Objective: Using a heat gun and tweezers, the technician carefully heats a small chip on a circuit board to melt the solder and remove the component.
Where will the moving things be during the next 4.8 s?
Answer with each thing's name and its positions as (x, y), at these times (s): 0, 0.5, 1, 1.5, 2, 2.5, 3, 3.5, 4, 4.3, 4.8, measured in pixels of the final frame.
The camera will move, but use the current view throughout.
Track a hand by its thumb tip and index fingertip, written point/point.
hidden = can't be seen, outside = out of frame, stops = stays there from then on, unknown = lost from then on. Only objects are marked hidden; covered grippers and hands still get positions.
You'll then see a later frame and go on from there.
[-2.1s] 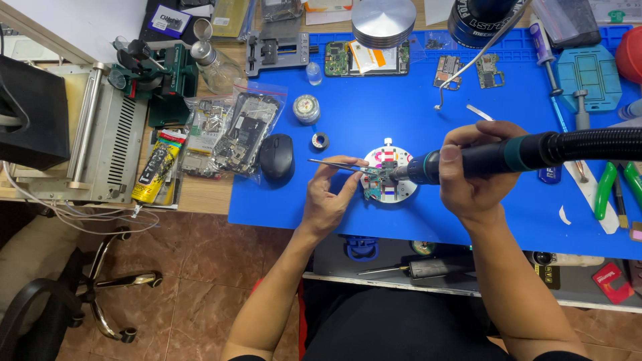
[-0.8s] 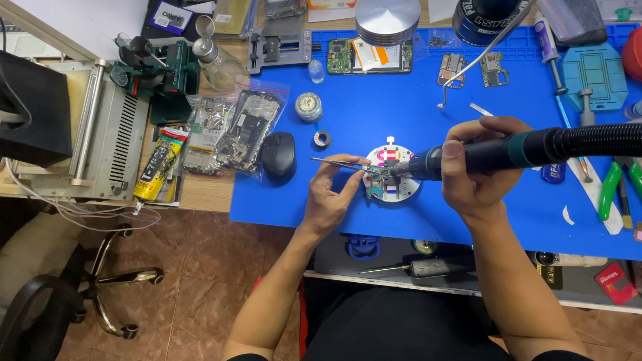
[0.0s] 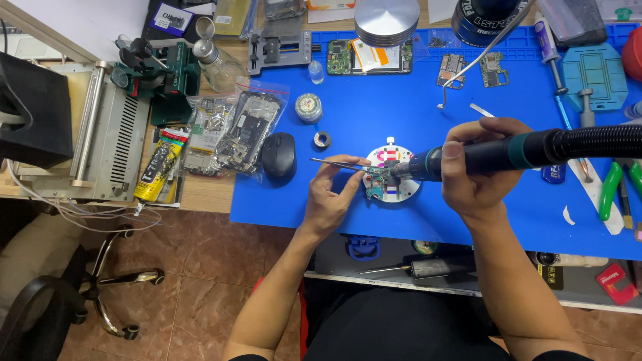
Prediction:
black and teal heat gun: (483, 157) (492, 160) (494, 157) (493, 158) (490, 158) (497, 156) stops
right hand: (451, 145)/(487, 124) (458, 146)/(496, 127) (462, 142)/(500, 123) (460, 144)/(497, 124) (456, 145)/(494, 124) (464, 141)/(502, 121) (466, 140)/(503, 122) stops

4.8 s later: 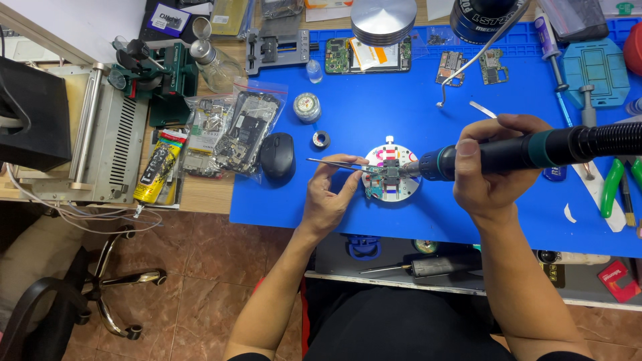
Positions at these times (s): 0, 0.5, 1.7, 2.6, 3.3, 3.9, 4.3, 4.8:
black and teal heat gun: (501, 155) (499, 156) (492, 159) (488, 157) (484, 158) (489, 158) (495, 156) (504, 156)
right hand: (467, 139)/(507, 122) (463, 141)/(505, 121) (459, 145)/(497, 125) (453, 145)/(491, 124) (449, 145)/(486, 126) (455, 147)/(492, 125) (462, 143)/(500, 123) (470, 140)/(510, 121)

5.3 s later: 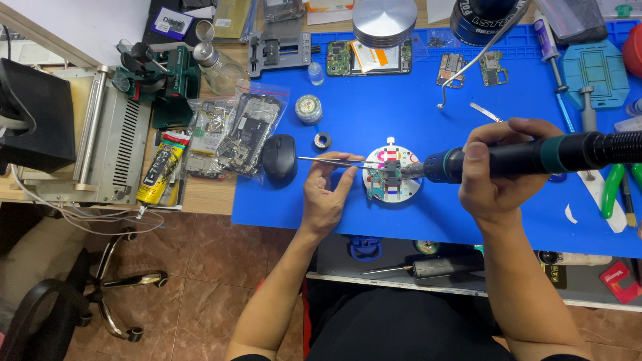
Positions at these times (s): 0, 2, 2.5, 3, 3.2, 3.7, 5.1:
black and teal heat gun: (511, 159) outside hidden hidden hidden hidden hidden
metal tweezers: (332, 160) (324, 157) (323, 153) (331, 122) (341, 106) (349, 94) (356, 90)
small black chip: hidden hidden hidden (378, 139) (385, 135) (390, 128) (392, 118)
left hand: (355, 170)/(349, 157) (341, 162)/(333, 150) (344, 157)/(333, 146) (343, 128)/(336, 116) (353, 113)/(346, 97) (362, 100)/(356, 89) (368, 89)/(357, 85)
right hand: (477, 144)/(516, 124) outside unknown

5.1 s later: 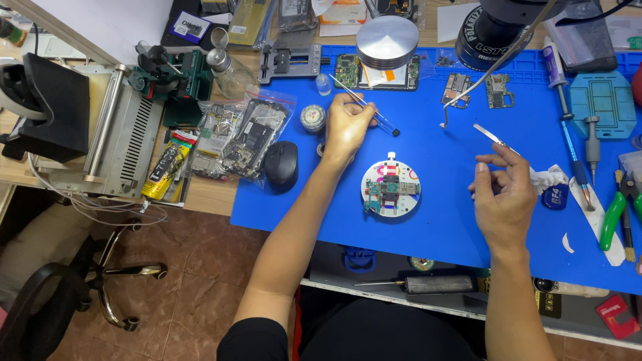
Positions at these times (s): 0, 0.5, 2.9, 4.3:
black and teal heat gun: hidden hidden outside (486, 181)
metal tweezers: (361, 102) (361, 99) (322, 169) (331, 177)
left hand: (373, 102)/(363, 98) (372, 101)/(358, 97) (339, 178)/(330, 162) (347, 187)/(340, 170)
right hand: (483, 165)/(495, 146) (483, 166)/(495, 147) outside (449, 164)/(492, 153)

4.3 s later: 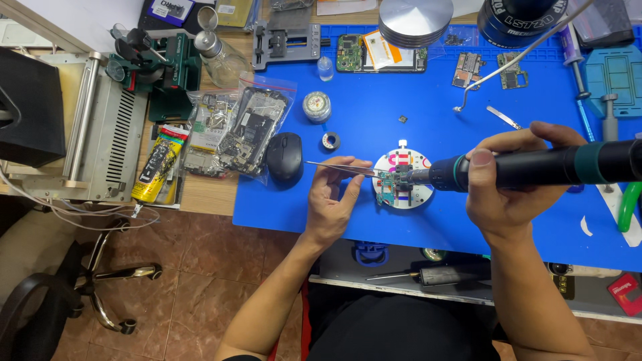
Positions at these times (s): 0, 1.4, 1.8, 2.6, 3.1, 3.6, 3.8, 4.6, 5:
black and teal heat gun: (528, 168) (508, 170) (520, 171) stops
right hand: (483, 150)/(536, 137) (466, 152)/(514, 134) (476, 152)/(526, 137) (477, 152)/(525, 134) (480, 151)/(525, 136) stops

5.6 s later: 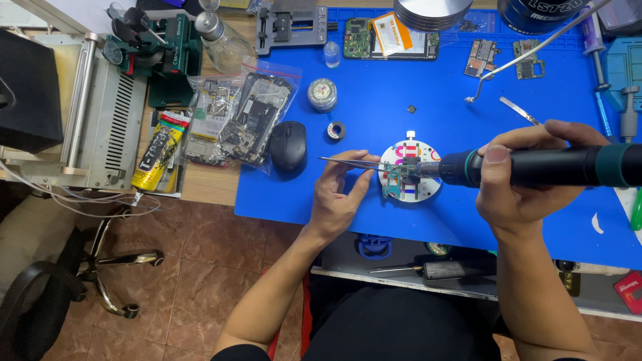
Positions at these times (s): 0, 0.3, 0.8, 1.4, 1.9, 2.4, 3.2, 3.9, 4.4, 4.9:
black and teal heat gun: (542, 167) (541, 167) (537, 169) (528, 167) (525, 168) (524, 169) (533, 166) (536, 168) (536, 167) (534, 163)
right hand: (498, 144)/(549, 129) (498, 145)/(550, 129) (491, 147)/(544, 130) (484, 144)/(541, 129) (481, 146)/(538, 130) (480, 147)/(545, 133) (488, 144)/(542, 128) (492, 148)/(543, 131) (492, 148)/(546, 130) (483, 144)/(536, 126)

